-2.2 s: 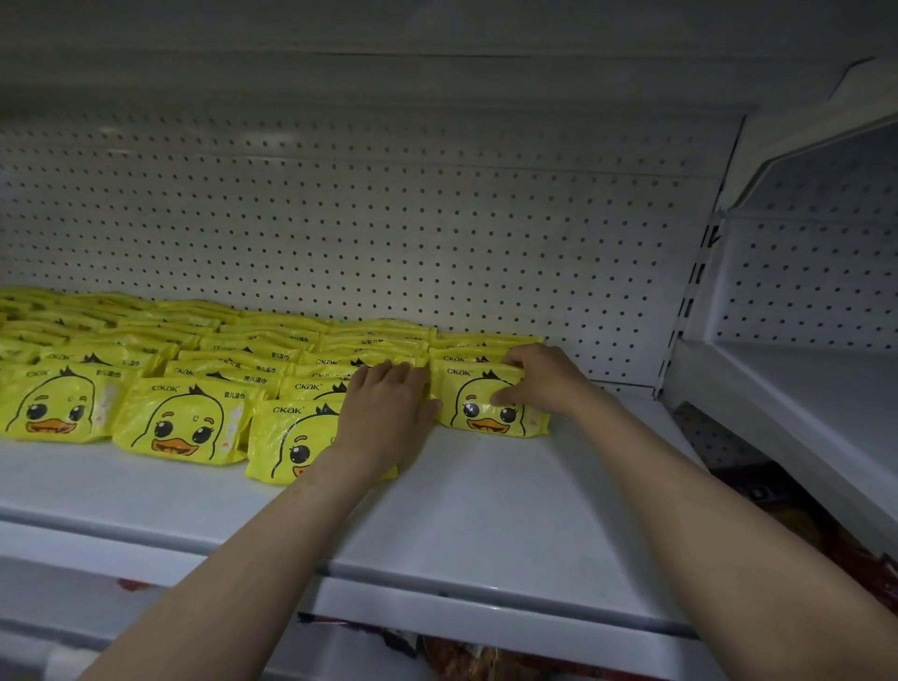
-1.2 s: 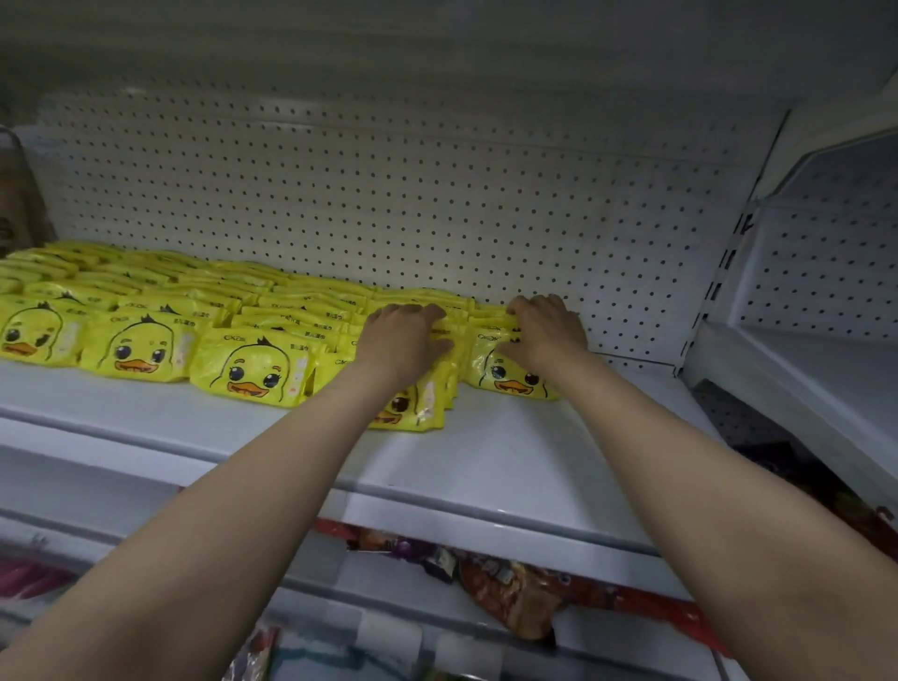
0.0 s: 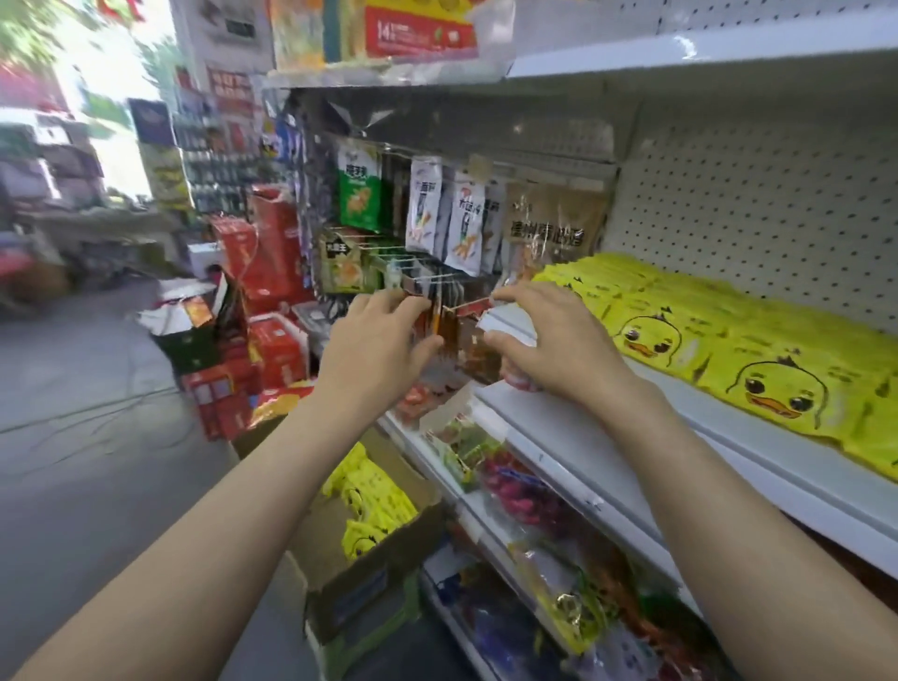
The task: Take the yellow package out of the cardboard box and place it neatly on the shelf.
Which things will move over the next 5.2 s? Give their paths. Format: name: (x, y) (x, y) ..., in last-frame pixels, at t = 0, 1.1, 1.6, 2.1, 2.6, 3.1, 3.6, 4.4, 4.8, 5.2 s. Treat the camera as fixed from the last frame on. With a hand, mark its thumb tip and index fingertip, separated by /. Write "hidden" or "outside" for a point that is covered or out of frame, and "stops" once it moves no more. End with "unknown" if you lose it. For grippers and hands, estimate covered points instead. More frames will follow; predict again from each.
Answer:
yellow duck wipes pack: (365, 541) (365, 541) (365, 541) (357, 543) (341, 511) (341, 511) (349, 485) (514, 536) outside outside
yellow duck wipes pack: hidden (315, 437) (315, 437) (319, 455) (322, 463) (307, 488) (320, 458) (439, 481) (665, 577) outside
left hand: (440, 340)/(424, 302) (342, 339)/(347, 330) (324, 458)/(328, 455) (317, 466)/(321, 457) (314, 470)/(328, 451) (303, 489)/(300, 484) (320, 451)/(326, 456) (428, 494)/(453, 476) (646, 590)/(689, 567) outside
right hand: (487, 330)/(495, 293) (358, 341)/(371, 331) (346, 491)/(364, 491) (366, 535)/(372, 536) (348, 503)/(350, 505) (350, 498)/(351, 510) (360, 464)/(361, 477) (492, 529)/(524, 532) outside outside

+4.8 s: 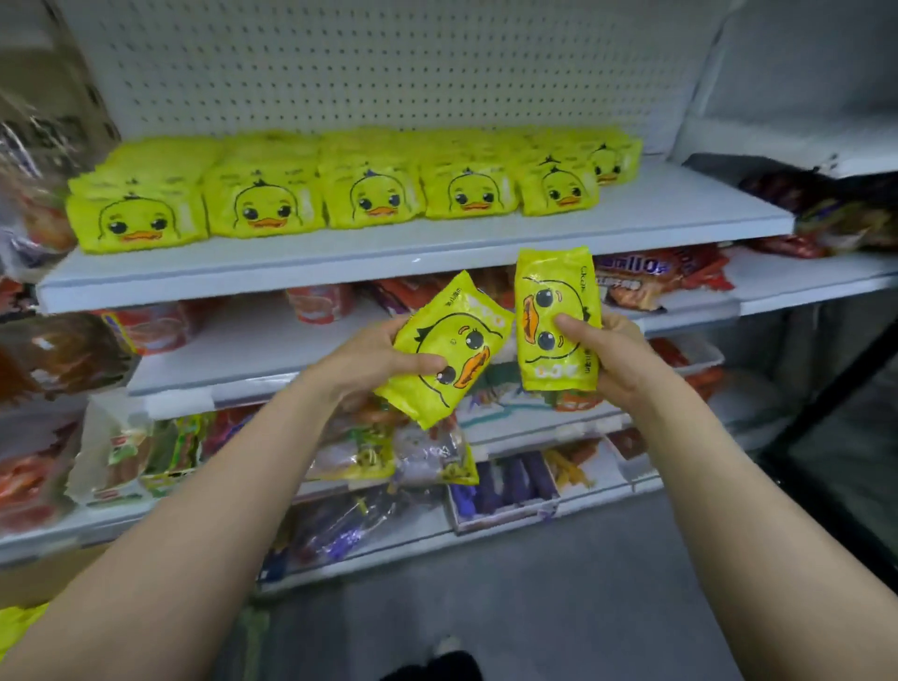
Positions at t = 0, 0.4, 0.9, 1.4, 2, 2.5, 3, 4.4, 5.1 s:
yellow duck wipes pack: (557, 319) (687, 219) (701, 180) (641, 172) (630, 161) (636, 144) (636, 144) hidden hidden
yellow duck wipes pack: (446, 350) (624, 234) (686, 193) (676, 173) (675, 168) (692, 158) (657, 166) (656, 163) (685, 142)
left hand: (441, 369)/(447, 334) (605, 257)/(606, 235) (674, 204)/(648, 197) (648, 184)/(630, 181) (641, 179)/(626, 172) (634, 151)/(622, 146) (594, 195)/(587, 161) (600, 195)/(580, 159) (504, 177)/(479, 130)
right hand: (553, 327)/(551, 314) (688, 227)/(683, 219) (703, 185)/(696, 178) (639, 174)/(635, 167) (627, 144)/(626, 124) (664, 174)/(648, 152) (634, 177)/(624, 152) (622, 181)/(610, 149) (551, 143)/(535, 101)

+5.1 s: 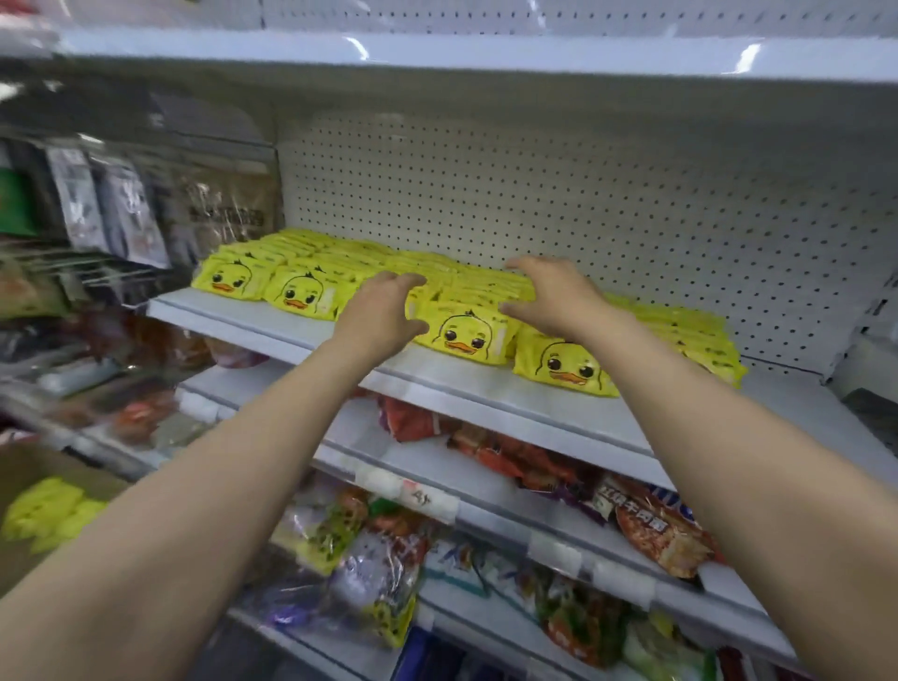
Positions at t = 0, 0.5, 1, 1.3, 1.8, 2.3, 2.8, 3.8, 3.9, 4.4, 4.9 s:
yellow duck wipes pack: hidden hidden hidden hidden (72, 537) (72, 537) (74, 536) (61, 513) (57, 504) (179, 525) (421, 481)
yellow duck wipes pack: hidden hidden (25, 523) (25, 523) (25, 523) (25, 523) (29, 525) (3, 508) (9, 503) (136, 488) (343, 438)
left hand: (427, 326)/(421, 278) (83, 344)/(67, 304) outside outside outside outside/(12, 491) (7, 526)/(30, 506) outside outside/(0, 495) (98, 503)/(133, 481) (311, 451)/(343, 426)
right hand: (499, 310)/(507, 266) (160, 318)/(172, 270) outside outside outside/(14, 352) (39, 512)/(69, 504) (56, 547)/(88, 531) (74, 497)/(85, 510) (66, 496)/(73, 502) (171, 536)/(194, 526) (409, 495)/(440, 486)

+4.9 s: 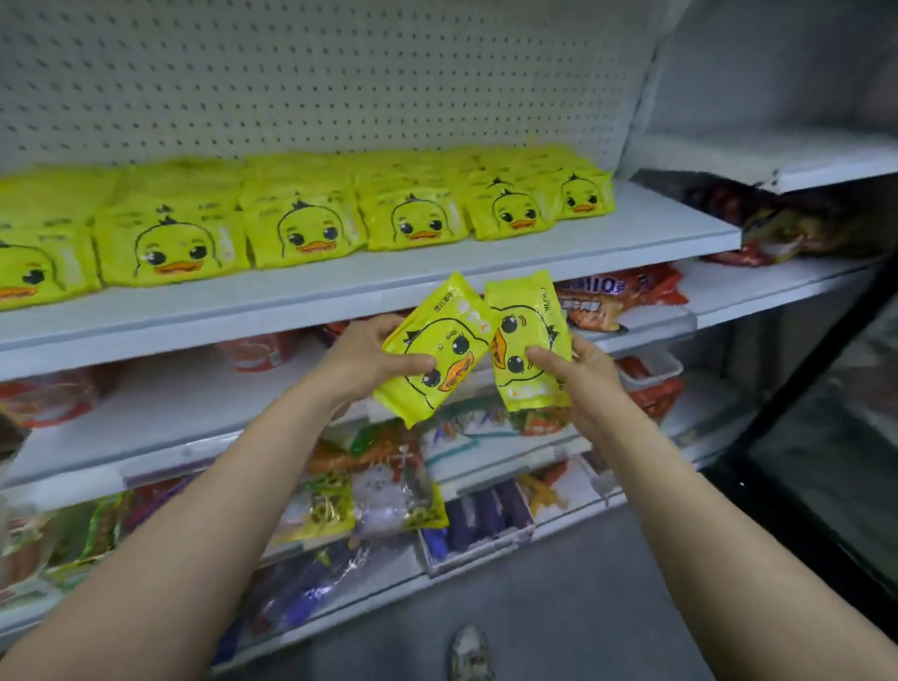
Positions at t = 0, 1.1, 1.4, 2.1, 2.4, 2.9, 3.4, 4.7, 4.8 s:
yellow duck wipes pack: (529, 340) (588, 201) (586, 200) (616, 183) stops
yellow duck wipes pack: (436, 350) (575, 229) (589, 223) (622, 193) (647, 193) (652, 174) (616, 172) (601, 159) (606, 157)
left hand: (441, 369)/(427, 340) (578, 225)/(565, 218) (593, 221)/(580, 214) (615, 176)/(599, 169) (605, 203)/(594, 169) (603, 213)/(601, 158) (618, 172)/(592, 153) (617, 168)/(587, 155) (615, 160)/(584, 147)
right hand: (525, 356)/(532, 339) (595, 203)/(583, 183) (596, 202)/(583, 174) (627, 200)/(622, 180) (656, 199)/(652, 184) (657, 181)/(655, 167) (619, 177)/(614, 165) (597, 153)/(601, 130) (595, 148)/(595, 129)

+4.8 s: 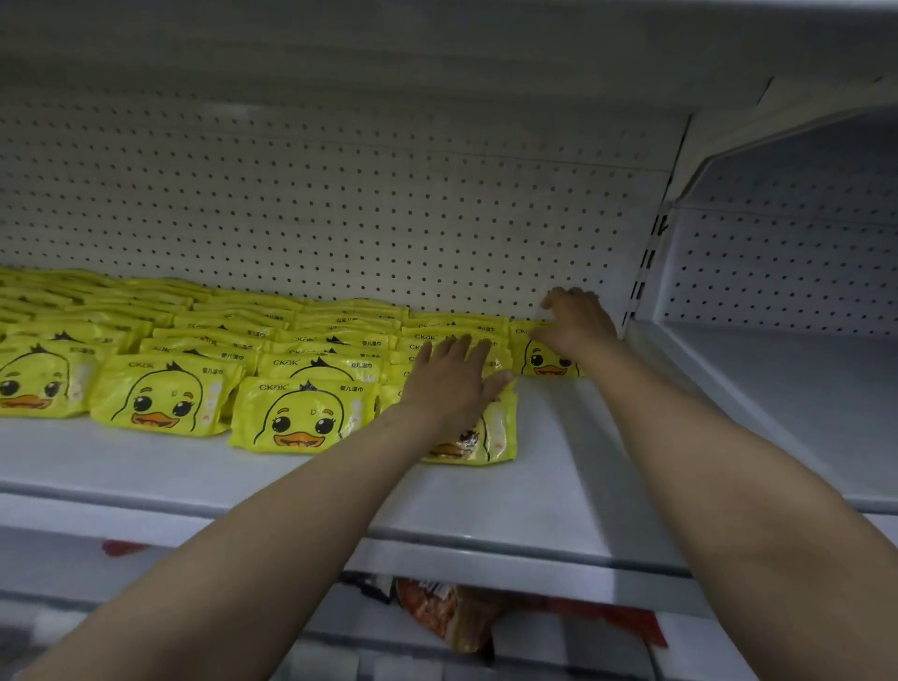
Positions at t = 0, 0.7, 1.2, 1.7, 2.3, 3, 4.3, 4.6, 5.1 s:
left hand: (505, 371)/(484, 337) outside outside outside outside outside outside outside outside
right hand: (532, 335)/(547, 308) outside/(20, 300) outside outside outside outside outside outside outside

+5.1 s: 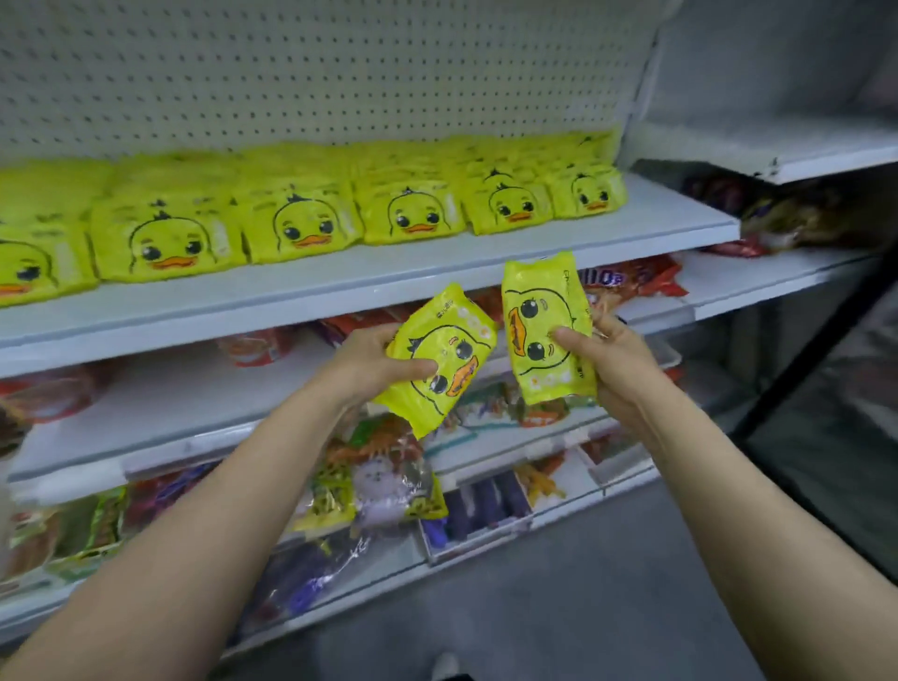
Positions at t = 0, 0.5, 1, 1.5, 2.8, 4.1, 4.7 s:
yellow duck wipes pack: (549, 329) (701, 174) (706, 135) (654, 139) (739, 78) (739, 78) hidden
yellow duck wipes pack: (436, 359) (610, 219) (641, 186) (634, 171) (638, 143) (611, 159) (610, 159)
left hand: (443, 371)/(433, 343) (603, 221)/(593, 202) (639, 178)/(624, 165) (629, 166)/(616, 157) (637, 138)/(616, 133) (637, 151)/(586, 149) (610, 148)/(577, 135)
right hand: (553, 337)/(558, 316) (688, 193)/(695, 177) (671, 161)/(669, 147) (614, 163)/(600, 143) (639, 139)/(615, 127) (606, 162)/(600, 136) (599, 141)/(595, 118)

